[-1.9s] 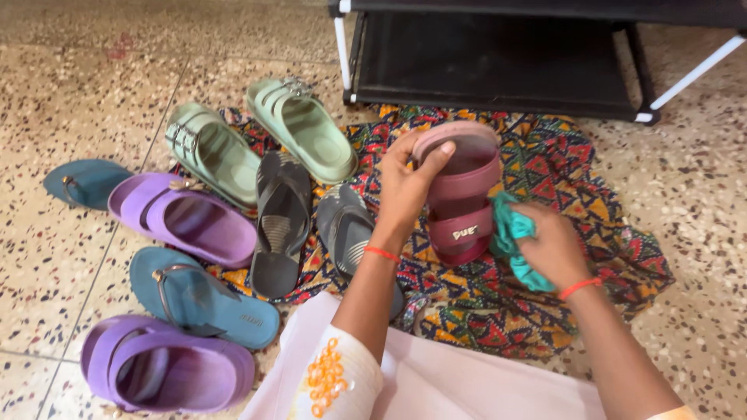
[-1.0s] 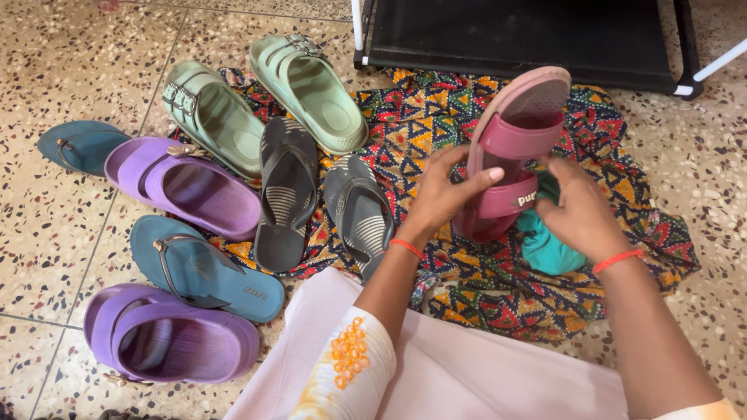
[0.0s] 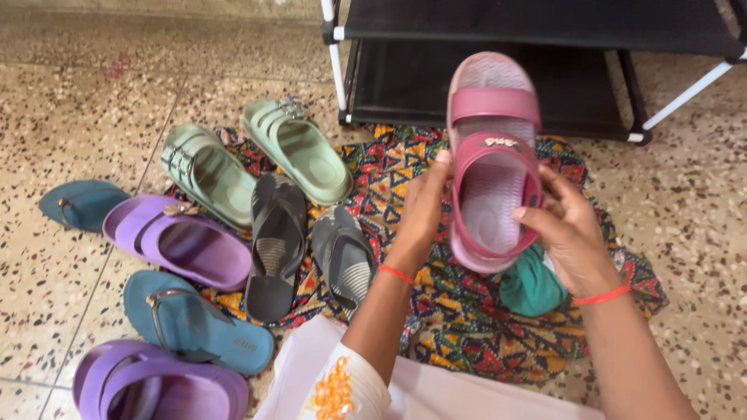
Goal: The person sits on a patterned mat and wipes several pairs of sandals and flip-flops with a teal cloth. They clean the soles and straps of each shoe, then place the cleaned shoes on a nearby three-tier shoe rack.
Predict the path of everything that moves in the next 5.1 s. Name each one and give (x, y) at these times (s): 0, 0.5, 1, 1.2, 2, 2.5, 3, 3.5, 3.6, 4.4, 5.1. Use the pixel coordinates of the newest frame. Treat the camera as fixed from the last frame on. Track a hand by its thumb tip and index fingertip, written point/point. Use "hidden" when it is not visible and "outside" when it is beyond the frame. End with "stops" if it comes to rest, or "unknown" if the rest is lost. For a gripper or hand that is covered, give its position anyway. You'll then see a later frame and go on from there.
pink strapped sandal: (494, 161) (606, 73) outside outside outside outside outside outside outside outside outside
left hand: (441, 157)/(465, 171) (595, 218)/(552, 118) (738, 94)/(630, 46) outside outside outside outside outside outside outside outside
right hand: (519, 213)/(526, 168) (641, 132)/(641, 94) outside outside outside outside outside outside outside outside outside

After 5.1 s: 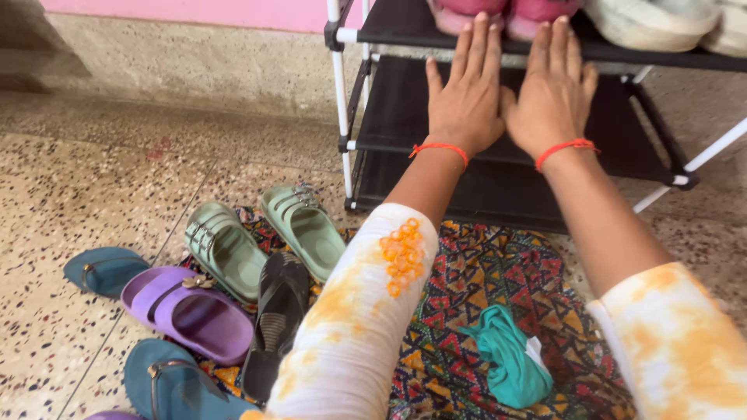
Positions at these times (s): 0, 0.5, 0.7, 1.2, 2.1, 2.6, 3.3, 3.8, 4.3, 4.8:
pink strapped sandal: (542, 14) outside outside outside hidden hidden hidden hidden hidden hidden
mint green buckled slide: (303, 231) (303, 231) (303, 231) (303, 231) (303, 231) (303, 231) (303, 231) (294, 213) (291, 212) (356, 241)
left hand: (497, 97)/(492, 24) (502, 109)/(486, 29) (503, 113)/(488, 32) (481, 125)/(479, 49) (407, 260)/(395, 201) (383, 287)/(364, 236) (344, 273)/(323, 232) (321, 244)/(294, 215) (322, 222)/(290, 214) (385, 234)/(354, 215)
right hand: (504, 95)/(551, 25) (502, 109)/(547, 32) (502, 112)/(544, 36) (488, 127)/(530, 49) (410, 256)/(427, 206) (391, 283)/(391, 238) (356, 278)/(361, 234) (326, 262)/(341, 228) (330, 258)/(337, 236) (397, 250)/(417, 224)

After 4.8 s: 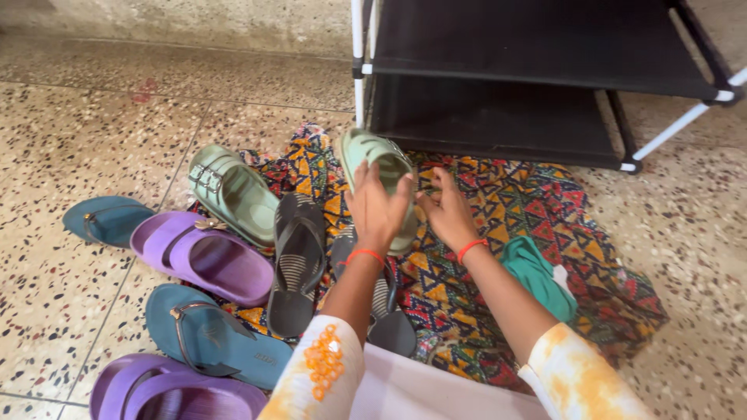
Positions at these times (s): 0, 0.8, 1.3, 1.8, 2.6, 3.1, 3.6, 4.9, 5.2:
teal cloth: (539, 278) (539, 278) (533, 291) (567, 224) (547, 246) (512, 268) (505, 221) (554, 222) (534, 235)
mint green buckled slide: (378, 187) (488, 239) (483, 235) stops
left hand: (409, 176)/(374, 160) (513, 259)/(477, 215) (487, 259)/(482, 237) (529, 248)/(488, 219) (495, 218)/(495, 208) (495, 221)/(476, 215) (495, 222)/(481, 208) (488, 235)/(468, 201) (504, 264)/(483, 206)
right hand: (419, 194)/(437, 167) (508, 241)/(517, 214) (520, 294)/(538, 257) (586, 235)/(587, 193) (563, 252)/(555, 225) (513, 267)/(504, 243) (500, 246)/(508, 200) (563, 234)/(569, 200) (538, 248)/(542, 202)

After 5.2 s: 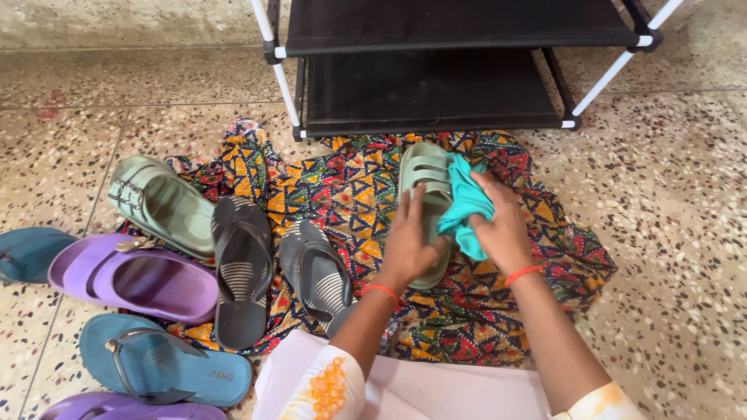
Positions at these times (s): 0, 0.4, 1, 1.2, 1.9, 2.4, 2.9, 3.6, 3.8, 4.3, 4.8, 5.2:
teal cloth: (466, 205) (435, 185) (436, 199) (426, 197) (294, 258) (270, 275) (273, 275) (301, 234) (304, 229) (318, 229) (319, 234) (337, 222)
purple slide with flower: (131, 408) (131, 408) (131, 408) (131, 408) (131, 408) (131, 408) outside (153, 295) (162, 290) (140, 248) (195, 211) (204, 219)
teal blue flip-flop: (163, 362) (163, 362) (163, 362) (163, 362) (163, 362) (163, 362) (163, 362) (228, 243) (229, 238) (225, 265) stops
purple slide with flower: (134, 278) (134, 278) (134, 278) (134, 278) (134, 278) (134, 278) (134, 278) (208, 178) (248, 186) stops
mint green buckled slide: (162, 207) (162, 207) (162, 207) (162, 207) (162, 207) (162, 207) (162, 207) (226, 128) (232, 127) stops
black striped flip-flop: (242, 272) (242, 272) (242, 272) (242, 272) (242, 272) (242, 272) (242, 272) (281, 198) (292, 198) stops
left hand: (445, 238)/(417, 182) (429, 252)/(416, 195) (411, 258)/(392, 199) (392, 253)/(363, 201) (242, 301)/(195, 290) (174, 367)/(126, 391) (124, 381)/(143, 403) (207, 251)/(206, 273) (197, 250)/(201, 272) (197, 227)/(190, 236) (247, 205)/(229, 212) (263, 232)/(254, 249)
right hand: (475, 217)/(472, 170) (447, 219)/(424, 187) (445, 225)/(435, 188) (432, 229)/(419, 191) (276, 293)/(254, 273) (255, 331)/(199, 310) (261, 329)/(216, 300) (306, 241)/(293, 199) (303, 251)/(279, 212) (336, 237)/(318, 219) (342, 241)/(325, 222) (360, 226)/(343, 207)

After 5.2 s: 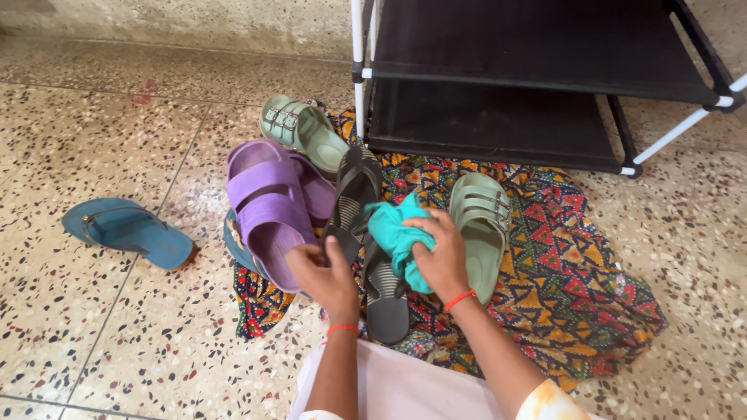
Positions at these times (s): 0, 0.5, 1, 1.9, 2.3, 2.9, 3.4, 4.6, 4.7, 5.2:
teal cloth: (400, 237) (515, 195) (497, 207) (505, 214) (501, 218) (539, 246) (515, 247) (524, 245) (526, 246) (551, 245)
mint green buckled slide: (479, 236) (479, 236) (477, 245) (481, 243) (480, 254) (480, 259) (479, 270) stops
left hand: (331, 237)/(321, 252) (459, 255)/(445, 225) (493, 258)/(474, 201) (489, 264)/(478, 203) (480, 272)/(472, 216) (488, 278)/(472, 223) (480, 284)/(471, 236) (487, 261)/(457, 216) (499, 254)/(468, 206) (559, 252)/(544, 220)
right hand: (422, 245)/(408, 224) (553, 207)/(545, 177) (492, 225)/(502, 199) (508, 224)/(503, 198) (497, 244)/(489, 224) (555, 266)/(559, 245) (514, 275)/(509, 240) (546, 272)/(545, 242) (547, 265)/(542, 233) (572, 228)/(553, 219)

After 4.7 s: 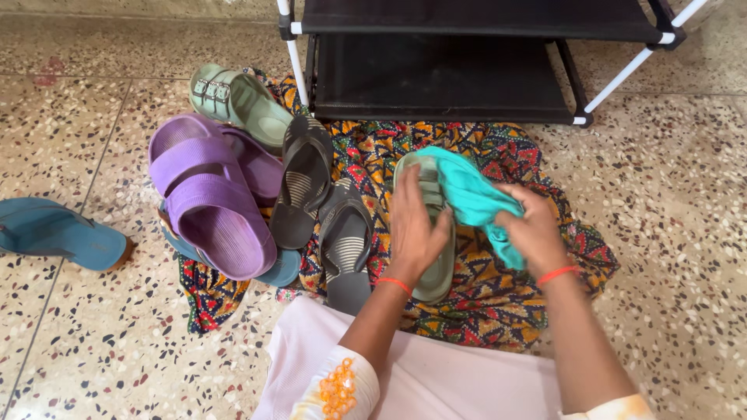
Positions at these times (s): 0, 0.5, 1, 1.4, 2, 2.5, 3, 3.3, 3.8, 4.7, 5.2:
teal cloth: (473, 201) (491, 195) (460, 217) (508, 182) (467, 218) (511, 195) (441, 196) (458, 204) (448, 198) (456, 189) (444, 189)
left hand: (446, 210)/(411, 165) (497, 200)/(483, 169) (457, 182)/(460, 179) (443, 208)/(410, 168) (440, 233)/(419, 180) (449, 202)/(439, 199) (425, 203)/(419, 182) (426, 200)/(419, 172) (431, 201)/(421, 175) (435, 201)/(423, 177) (430, 199)/(415, 172)
right hand: (494, 217)/(488, 186) (510, 176)/(493, 169) (456, 221)/(450, 195) (511, 187)/(513, 161) (467, 214)/(469, 195) (516, 193)/(522, 175) (441, 207)/(437, 179) (461, 207)/(455, 185) (459, 208)/(447, 183) (466, 202)/(456, 176) (447, 211)/(439, 181)

